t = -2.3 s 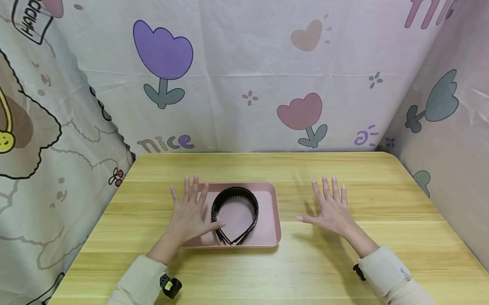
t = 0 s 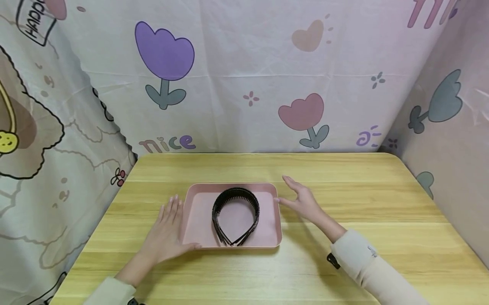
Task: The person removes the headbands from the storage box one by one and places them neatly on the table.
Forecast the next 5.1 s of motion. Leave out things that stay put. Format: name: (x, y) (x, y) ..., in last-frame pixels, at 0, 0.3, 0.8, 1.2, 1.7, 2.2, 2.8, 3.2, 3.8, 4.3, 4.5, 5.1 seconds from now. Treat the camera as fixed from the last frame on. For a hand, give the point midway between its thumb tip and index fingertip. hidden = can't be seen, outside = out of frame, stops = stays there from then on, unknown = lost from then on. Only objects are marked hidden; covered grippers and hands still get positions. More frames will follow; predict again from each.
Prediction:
black toothed headband: (235, 190) (235, 190) (235, 190) (236, 190) (236, 190) (236, 189) (239, 185) (248, 180) (265, 178) (279, 177) (284, 176) (296, 170)
right hand: (275, 189) (258, 189) (243, 193) (242, 194) (241, 194) (241, 194) (245, 190) (255, 185) (271, 182) (286, 180) (292, 179) (304, 174)

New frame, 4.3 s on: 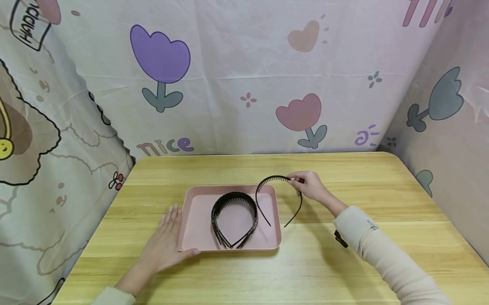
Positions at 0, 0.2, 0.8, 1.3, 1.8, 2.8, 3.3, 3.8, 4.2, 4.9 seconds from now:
black toothed headband: (277, 178) (283, 177) (294, 171) (294, 173) stops
right hand: (284, 181) (291, 180) (303, 175) (302, 177) (301, 179) (305, 174) (299, 171) (289, 174) (277, 180) (251, 194)

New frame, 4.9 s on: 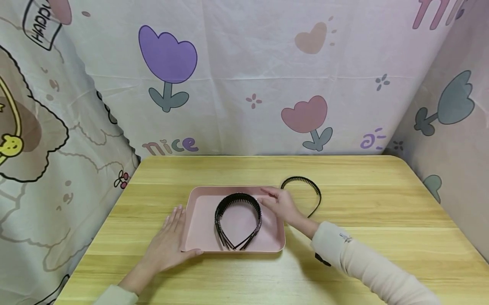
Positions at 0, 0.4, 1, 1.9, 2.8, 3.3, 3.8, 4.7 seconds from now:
black toothed headband: (238, 195) (238, 195) (238, 195) (238, 194) (241, 190) (255, 183) (274, 180) (305, 177)
right hand: (255, 195) (248, 200) (247, 203) (247, 201) (249, 197) (265, 187) (285, 184) (316, 182)

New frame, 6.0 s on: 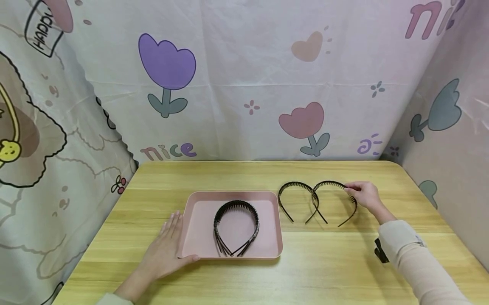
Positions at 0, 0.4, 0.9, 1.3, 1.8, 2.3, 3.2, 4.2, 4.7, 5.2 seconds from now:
right hand: (344, 188) (349, 189) (352, 191) (351, 192) (350, 191) (350, 187) (325, 184) (281, 195) (260, 207) (249, 212)

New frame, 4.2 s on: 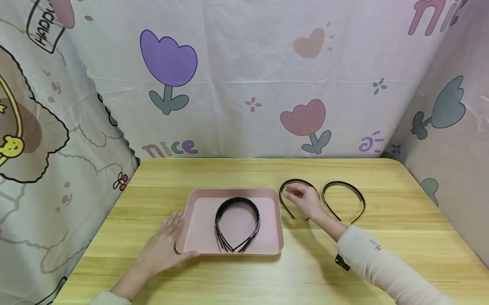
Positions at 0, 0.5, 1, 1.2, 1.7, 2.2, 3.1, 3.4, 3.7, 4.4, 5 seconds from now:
black toothed headband: (238, 199) (238, 199) (238, 199) (238, 199) (237, 199) (239, 197) (269, 192) (276, 194) (291, 198) (311, 211) (311, 225)
right hand: (282, 192) (261, 204) (250, 208) (249, 207) (249, 207) (249, 204) (280, 198) (288, 201) (301, 205) (323, 219) (322, 234)

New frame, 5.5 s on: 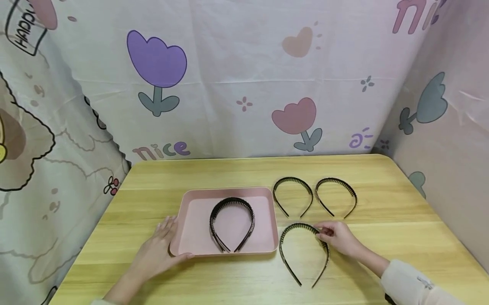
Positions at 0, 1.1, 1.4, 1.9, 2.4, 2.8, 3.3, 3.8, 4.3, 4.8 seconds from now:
black toothed headband: (302, 225) (283, 238) stops
right hand: (312, 236) (285, 208) (275, 204) (254, 205) (243, 207) (243, 206) (243, 208) (243, 208) (241, 204) (241, 202)

